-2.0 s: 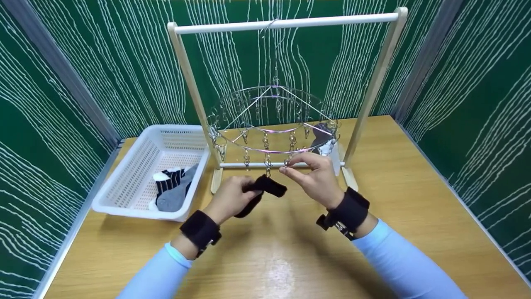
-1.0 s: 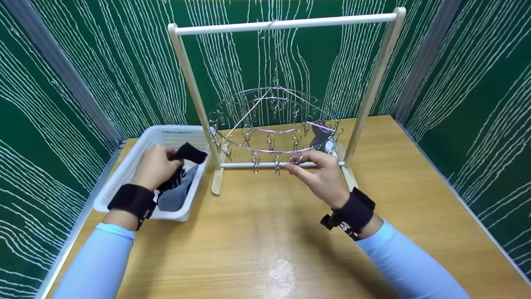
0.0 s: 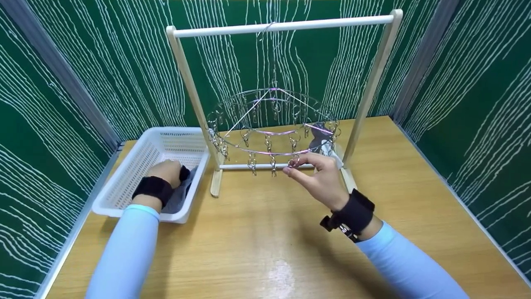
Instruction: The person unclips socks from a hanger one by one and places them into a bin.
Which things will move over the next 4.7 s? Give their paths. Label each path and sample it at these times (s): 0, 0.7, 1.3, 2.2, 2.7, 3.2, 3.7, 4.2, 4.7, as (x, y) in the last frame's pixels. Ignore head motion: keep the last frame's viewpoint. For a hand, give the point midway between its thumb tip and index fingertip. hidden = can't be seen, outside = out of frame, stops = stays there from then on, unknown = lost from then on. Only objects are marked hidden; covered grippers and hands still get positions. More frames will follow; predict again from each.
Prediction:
black sock: (183, 174) (171, 191) stops
left hand: (186, 178) (194, 150) (236, 125) (274, 156) (263, 154) (253, 151) (249, 149) (267, 149) (282, 158)
right hand: (298, 167) (298, 167) (299, 166) (293, 170) (313, 156) (338, 133) (337, 136) (328, 143) (313, 151)

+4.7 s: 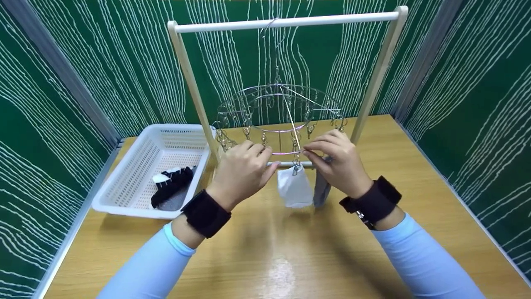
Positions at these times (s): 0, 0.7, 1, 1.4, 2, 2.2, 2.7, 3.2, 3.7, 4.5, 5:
white sock: (295, 187) (295, 187) (295, 187) (295, 187) (295, 187) (295, 187) (295, 187) (288, 192) (286, 197) (227, 195) (186, 173)
left hand: (283, 156) (269, 153) (269, 152) (271, 151) (270, 157) (273, 178) (282, 190) (292, 184) (291, 190) (234, 187) (191, 163)
right hand: (314, 149) (309, 164) (300, 166) stops

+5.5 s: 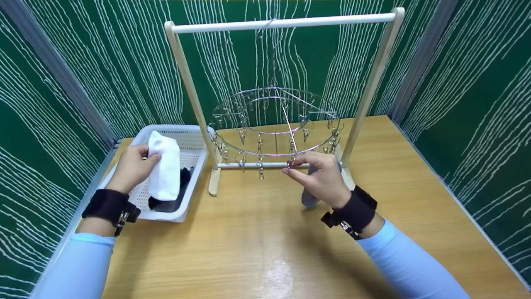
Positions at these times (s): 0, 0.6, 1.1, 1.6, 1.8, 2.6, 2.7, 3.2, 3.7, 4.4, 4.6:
white sock: (165, 167) (175, 178) (174, 187) stops
left hand: (171, 154) (183, 162) (177, 180) (183, 142) (198, 128) (271, 151) (274, 153) (274, 152) (265, 150) (253, 146) (250, 145)
right hand: (297, 167) (297, 168) (297, 167) (298, 168) (298, 168) (296, 167) (296, 166) (295, 168) (318, 152) (334, 139) (331, 139)

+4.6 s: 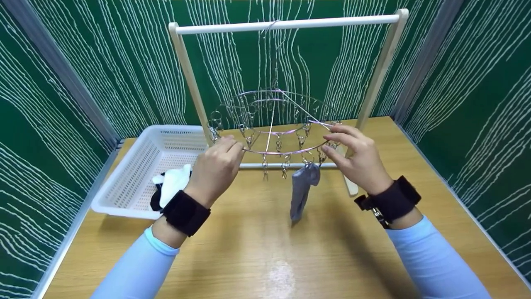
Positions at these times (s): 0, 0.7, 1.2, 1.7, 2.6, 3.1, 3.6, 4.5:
gray sock: (301, 189) (301, 189) (301, 189) (301, 189) (301, 189) (301, 189) (301, 189) (276, 191)
left hand: (253, 146) (272, 148) (280, 151) (277, 150) (277, 150) (280, 180) (283, 189) (284, 185)
right hand: (334, 141) (327, 145) (320, 150) (314, 160) (291, 167) (292, 166) (293, 165) (296, 166)

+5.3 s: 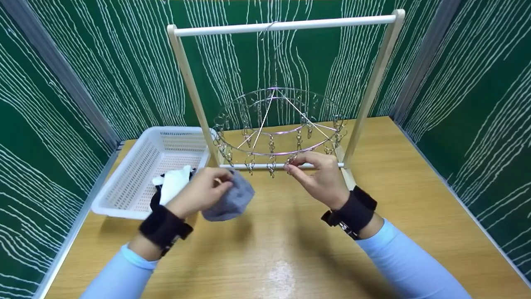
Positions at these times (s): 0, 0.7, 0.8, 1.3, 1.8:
gray sock: (231, 199) (177, 164) (173, 165) (178, 174) (182, 178)
left hand: (244, 182) (183, 144) (181, 143) (185, 157) (193, 171)

